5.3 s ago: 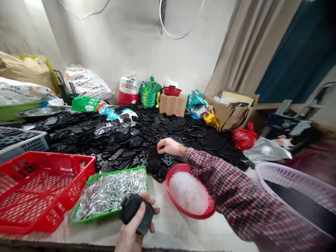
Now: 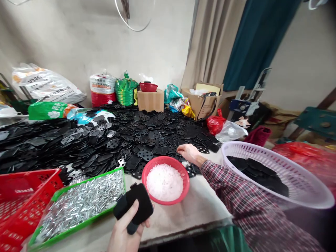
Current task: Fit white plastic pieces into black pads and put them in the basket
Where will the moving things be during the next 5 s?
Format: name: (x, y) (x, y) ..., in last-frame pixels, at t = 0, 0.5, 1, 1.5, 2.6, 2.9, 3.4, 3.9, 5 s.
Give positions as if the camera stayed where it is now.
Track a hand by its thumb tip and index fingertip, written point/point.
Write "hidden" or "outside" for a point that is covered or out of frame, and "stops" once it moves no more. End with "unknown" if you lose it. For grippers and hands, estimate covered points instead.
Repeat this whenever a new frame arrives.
stack of black pads: (131, 206) (128, 204) (127, 208) (131, 210) (144, 206) (142, 206) (144, 211) (154, 230) (162, 215)
black pad with tab: (141, 203) (138, 201) (137, 204) (142, 206) (157, 203) (156, 203) (158, 212) (169, 235) hidden
left hand: (148, 210)/(141, 199) (145, 208)/(140, 199) (143, 210)/(137, 201) (141, 203)/(140, 203) (156, 202)/(154, 197) (158, 203)/(157, 196) (159, 207)/(157, 201) (166, 221)/(171, 219) (147, 192)/(170, 187)
right hand: (178, 152)/(177, 154) (166, 151)/(164, 153) (165, 171)/(164, 174) unknown

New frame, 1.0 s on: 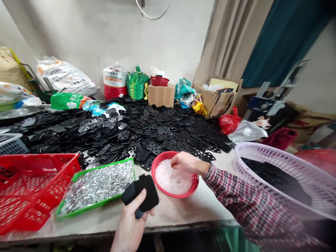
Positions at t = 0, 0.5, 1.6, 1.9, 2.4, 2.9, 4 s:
stack of black pads: (139, 195) (142, 197) (155, 195) (154, 195) (155, 200) (166, 218) (173, 206)
black pad with tab: (148, 193) (152, 195) (168, 194) (168, 194) (170, 202) (180, 225) hidden
left hand: (153, 199)/(148, 191) (152, 192)/(150, 192) (167, 193)/(164, 189) (170, 194)/(168, 188) (169, 199)/(168, 193) (177, 212)/(181, 210) (159, 183)/(181, 181)

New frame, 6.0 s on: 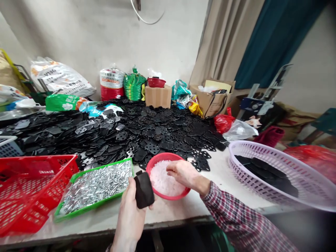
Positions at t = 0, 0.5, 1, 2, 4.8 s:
stack of black pads: (143, 190) (150, 191) (160, 194) (167, 226) hidden
left hand: (138, 177)/(144, 178) (150, 183)/(153, 178) (162, 186)/(162, 179) (170, 206)/(177, 202) unknown
right hand: (170, 171)/(168, 173) (169, 172)/(168, 180) (164, 178)/(164, 182) (175, 207)/(163, 194) (157, 133)/(157, 130)

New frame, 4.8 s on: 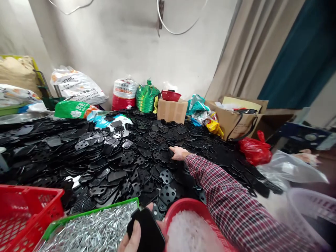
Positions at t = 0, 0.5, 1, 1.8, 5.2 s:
black pad with tab: (169, 153) (174, 153) (183, 145) outside outside
right hand: (171, 156)/(171, 151) (176, 156)/(176, 151) (184, 144)/(184, 144) outside (212, 157)/(206, 155)

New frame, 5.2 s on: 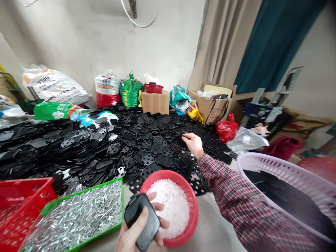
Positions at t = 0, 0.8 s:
stack of black pads: (142, 220) (136, 231)
black pad with tab: (144, 223) (140, 230)
left hand: (147, 204)/(152, 196) (140, 212)/(145, 206)
right hand: (182, 137)/(179, 137) (159, 173)/(154, 174)

